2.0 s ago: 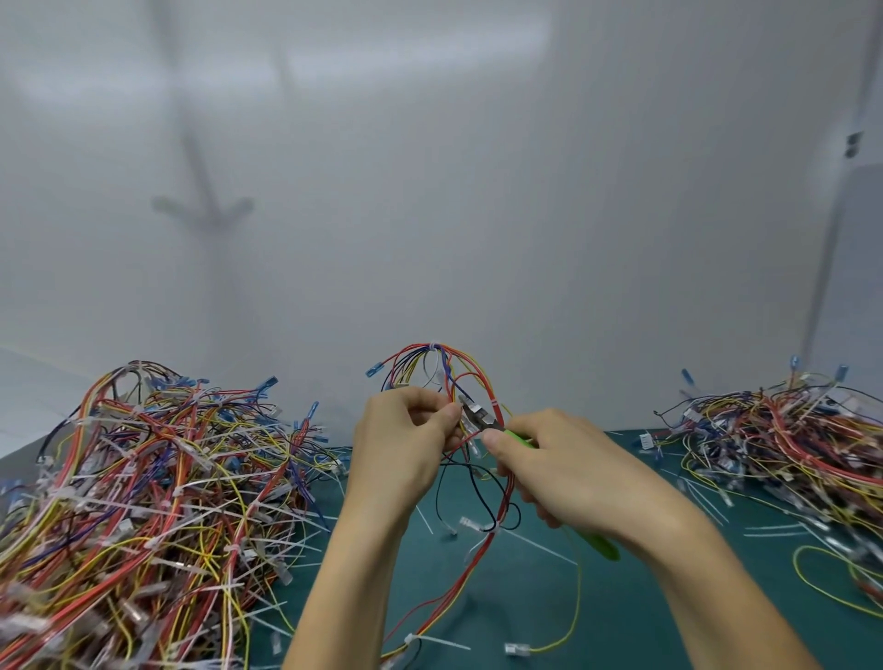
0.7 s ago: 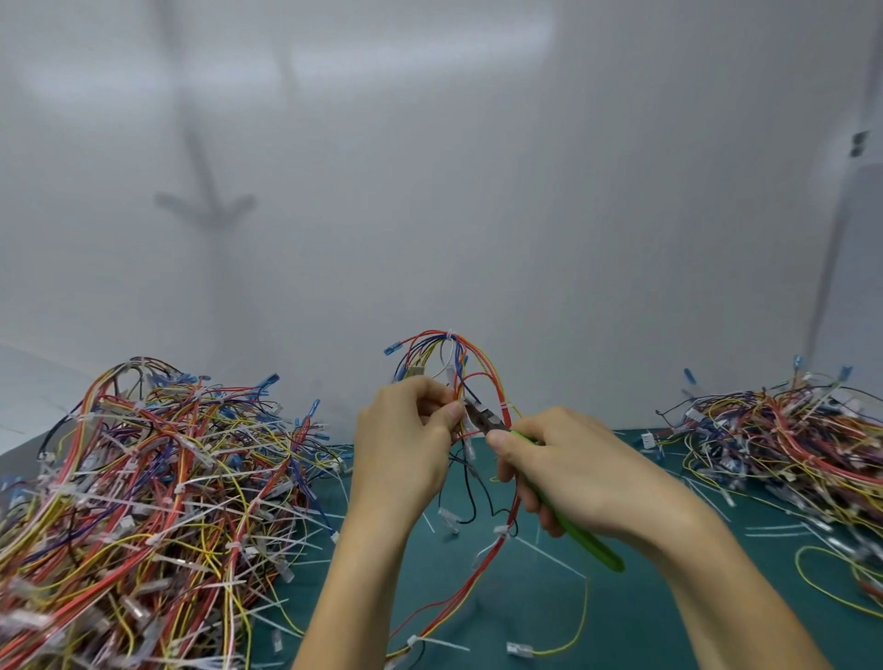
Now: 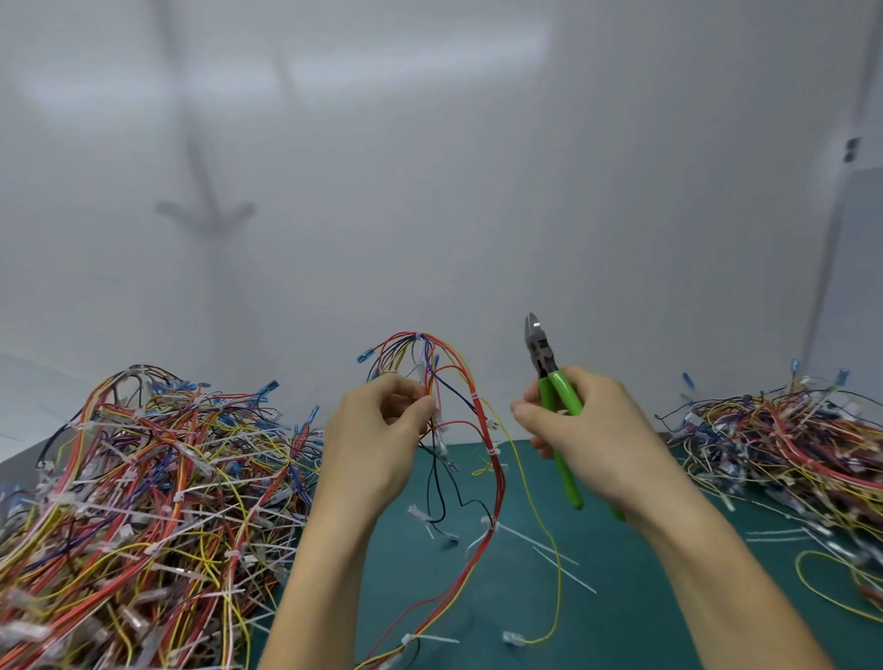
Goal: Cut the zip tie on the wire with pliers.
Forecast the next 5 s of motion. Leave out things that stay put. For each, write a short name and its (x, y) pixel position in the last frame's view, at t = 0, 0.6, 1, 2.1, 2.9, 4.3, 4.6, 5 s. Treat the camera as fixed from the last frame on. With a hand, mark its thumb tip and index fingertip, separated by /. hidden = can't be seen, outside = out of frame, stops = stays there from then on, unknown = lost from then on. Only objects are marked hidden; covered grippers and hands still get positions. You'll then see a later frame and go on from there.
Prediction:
green-handled cutting pliers: (557, 397) (536, 386) (528, 384) (544, 388) (507, 440) (514, 436) stops
multicolored wire harness: (476, 449) (483, 439) (481, 439) (458, 451) (454, 443) stops
left hand: (429, 396)/(435, 401) (449, 395)/(443, 394) (490, 379)/(489, 396) (434, 385)/(440, 395) (430, 376)/(440, 388) (444, 376)/(449, 394) stops
right hand: (512, 405)/(525, 407) (483, 400)/(499, 387) (480, 395)/(491, 382) (504, 356)/(520, 402) (462, 405)/(488, 454) (468, 404)/(499, 455) stops

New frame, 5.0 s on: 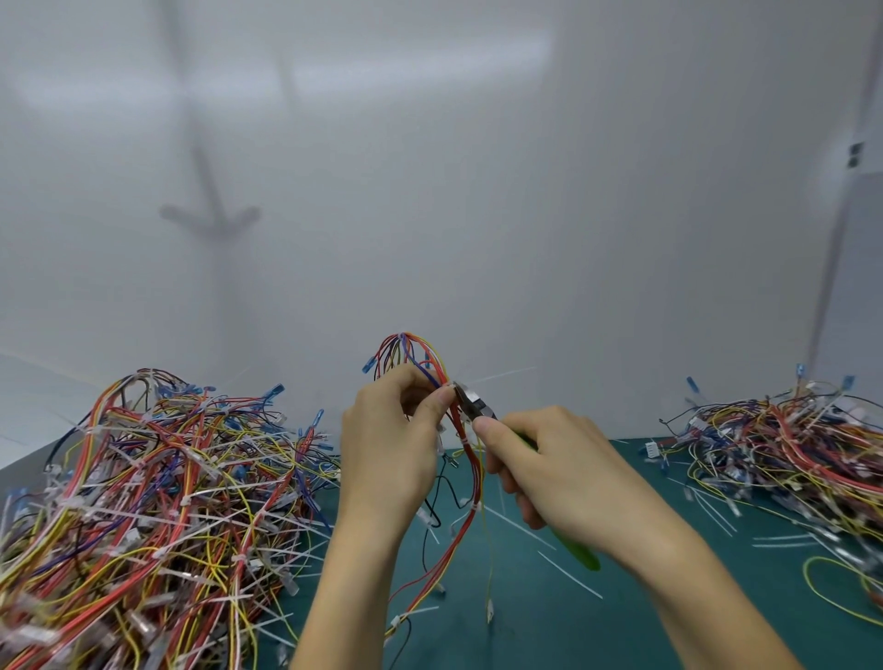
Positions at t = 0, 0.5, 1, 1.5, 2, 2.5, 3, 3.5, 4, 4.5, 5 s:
green-handled cutting pliers: (521, 445) (521, 444) (519, 445) (519, 449) (537, 420) (538, 411) (549, 405) (570, 390) (558, 404) (512, 448) (516, 443)
multicolored wire harness: (462, 445) (462, 443) (460, 444) (458, 444) (468, 453) (492, 450) (494, 452) (484, 447) (458, 442) stops
left hand: (450, 384)/(451, 398) (451, 381)/(452, 396) (449, 382)/(452, 394) (437, 380)/(443, 390) (426, 377)/(441, 385) (459, 387)/(442, 380) (497, 421)/(491, 412) (484, 414)/(469, 405) (441, 396)/(437, 391) (443, 397)/(434, 382) (449, 401)/(440, 385)
right hand: (475, 409)/(504, 465) (475, 408)/(505, 468) (473, 410)/(504, 469) (492, 391)/(495, 456) (473, 422)/(499, 425) (483, 421)/(500, 411) (495, 409)/(511, 398) (530, 391)/(543, 384) (511, 378)/(544, 417) (467, 416)/(508, 465) (471, 411)/(508, 461)

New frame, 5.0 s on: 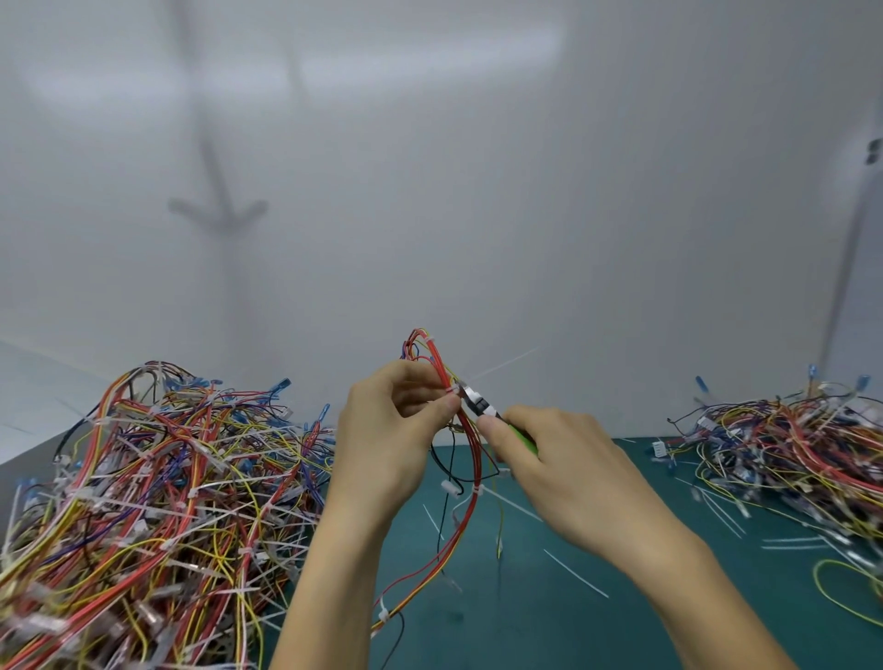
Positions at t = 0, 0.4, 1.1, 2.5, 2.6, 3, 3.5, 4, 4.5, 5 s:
green-handled cutting pliers: (524, 441) (526, 442) (526, 444) (545, 421) (550, 416) (535, 423) (563, 403) (557, 403) (559, 402) (572, 395)
multicolored wire harness: (465, 435) (465, 435) (464, 437) (465, 438) (465, 439) (484, 439) (510, 432) (503, 433) (508, 438) (517, 435)
left hand: (457, 398)/(448, 381) (458, 400)/(451, 387) (457, 403)/(449, 389) (447, 390)/(435, 376) (447, 385)/(436, 374) (456, 379)/(463, 368) (416, 357)/(443, 394) (500, 411)/(484, 409) (458, 384)/(460, 394) (452, 403)/(432, 356)
right hand: (480, 408)/(516, 458) (480, 410)/(522, 462) (478, 413)/(527, 463) (504, 380)/(510, 428) (500, 406)/(513, 422) (478, 417)/(491, 427) (520, 390)/(520, 394) (513, 395)/(510, 392) (518, 400)/(519, 401) (531, 383)/(528, 385)

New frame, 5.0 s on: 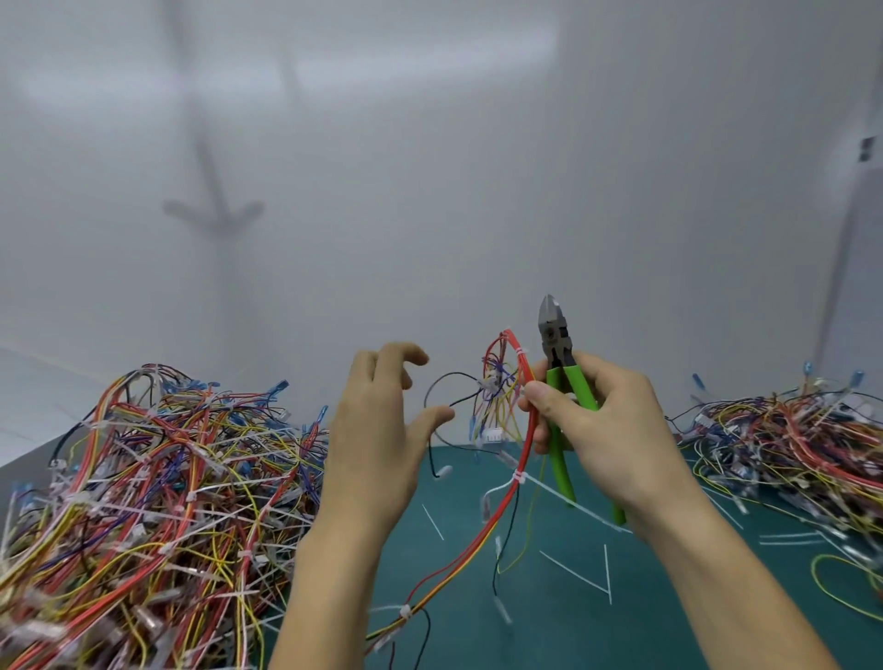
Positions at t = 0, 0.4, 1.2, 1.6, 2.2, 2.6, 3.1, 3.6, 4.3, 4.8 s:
green-handled cutting pliers: (571, 394) (576, 391) (526, 442) (529, 442) (534, 443) (536, 443) (538, 443) (536, 438) (582, 396) (582, 416)
multicolored wire harness: (516, 434) (526, 430) (459, 447) (456, 448) (460, 449) (461, 448) (462, 449) (464, 448) (504, 435) (508, 428)
left hand: (451, 403)/(431, 356) (545, 440)/(534, 446) (448, 397)/(458, 400) (446, 399)/(459, 405) (453, 402)/(467, 405) (452, 401)/(467, 403) (453, 403)/(467, 402) (455, 400)/(469, 399) (467, 424)/(495, 442) (492, 424)/(483, 433)
right hand: (530, 382)/(527, 384) (534, 379)/(531, 380) (494, 410)/(501, 461) (486, 416)/(527, 460) (491, 414)/(521, 460) (493, 413)/(523, 461) (494, 414)/(524, 469) (505, 382)/(509, 441) (540, 370)/(539, 388) (548, 384)/(548, 409)

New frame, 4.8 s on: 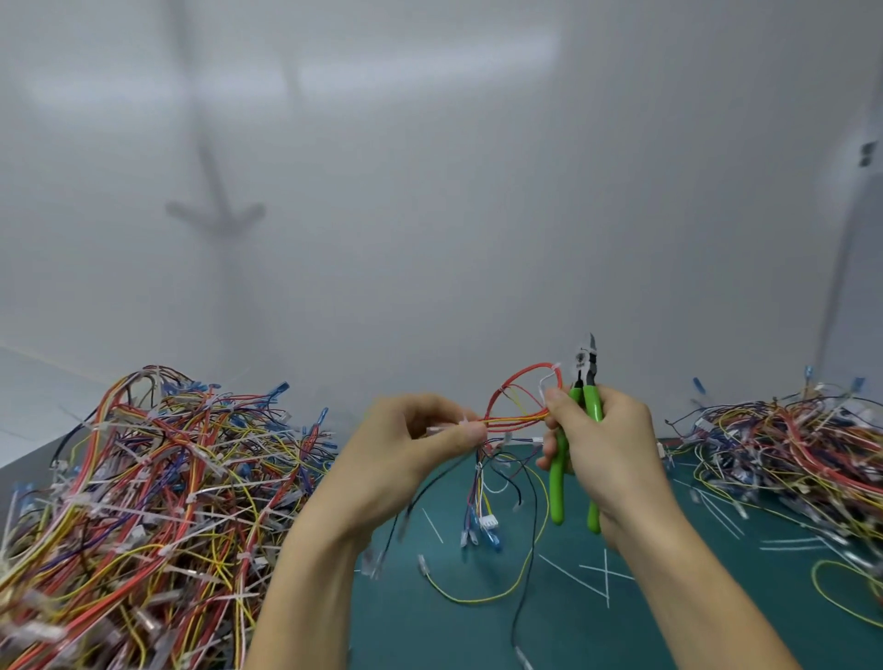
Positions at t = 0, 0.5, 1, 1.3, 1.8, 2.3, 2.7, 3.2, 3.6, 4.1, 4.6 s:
green-handled cutting pliers: (582, 420) (558, 426) (524, 448) (523, 446) (527, 445) (531, 447) (531, 446) (558, 442) (593, 418) (613, 403) (539, 445)
multicolored wire harness: (508, 431) (499, 429) (490, 485) (488, 486) (490, 487) (493, 487) (493, 484) (504, 436) (525, 411) (536, 398) (507, 523)
left hand: (492, 427)/(483, 436) (425, 395)/(430, 390) (437, 405)/(431, 397) (445, 406)/(438, 399) (447, 408)/(441, 400) (447, 413)/(445, 402) (449, 408)/(447, 399) (429, 380)/(420, 380) (412, 399)/(425, 403) (412, 423)/(426, 428) (454, 389)/(499, 447)
right hand: (548, 387)/(548, 413) (513, 398)/(546, 444) (478, 432)/(515, 445) (477, 430)/(510, 439) (479, 424)/(521, 433) (480, 429)/(520, 439) (480, 423)/(526, 446) (518, 432)/(512, 428) (552, 396)/(550, 396) (581, 368)/(573, 374) (501, 468)/(491, 461)

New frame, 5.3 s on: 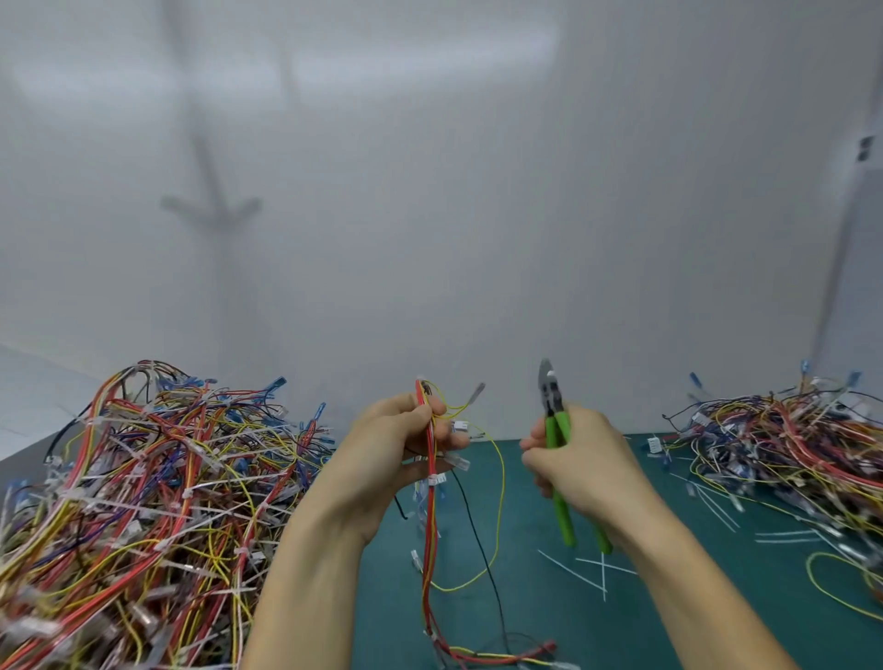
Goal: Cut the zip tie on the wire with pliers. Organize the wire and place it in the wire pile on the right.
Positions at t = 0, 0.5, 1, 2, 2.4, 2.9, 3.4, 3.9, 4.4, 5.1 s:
green-handled cutting pliers: (561, 442) (549, 448) (570, 404) (521, 416) (594, 522) (590, 542) (602, 554) stops
multicolored wire harness: (436, 483) (431, 428) (512, 447) (450, 459) (446, 444) (455, 430) (507, 379) (571, 376) (603, 378) (599, 402)
left hand: (430, 406)/(448, 410) (429, 373)/(445, 380) (502, 477)/(534, 480) (426, 368)/(442, 380) (437, 377)/(438, 368) (460, 373)/(463, 361) (526, 387)/(510, 369) (554, 412)/(515, 344) (490, 391)/(490, 404) (466, 380)/(488, 388)
right hand: (528, 453)/(533, 442) (496, 463)/(520, 447) (504, 385)/(514, 378) (477, 382)/(468, 410) (538, 493)/(566, 497) (531, 511)/(560, 511) (536, 326)/(507, 343) (565, 314)/(558, 304) (641, 291)/(604, 284) (635, 317)/(591, 310)

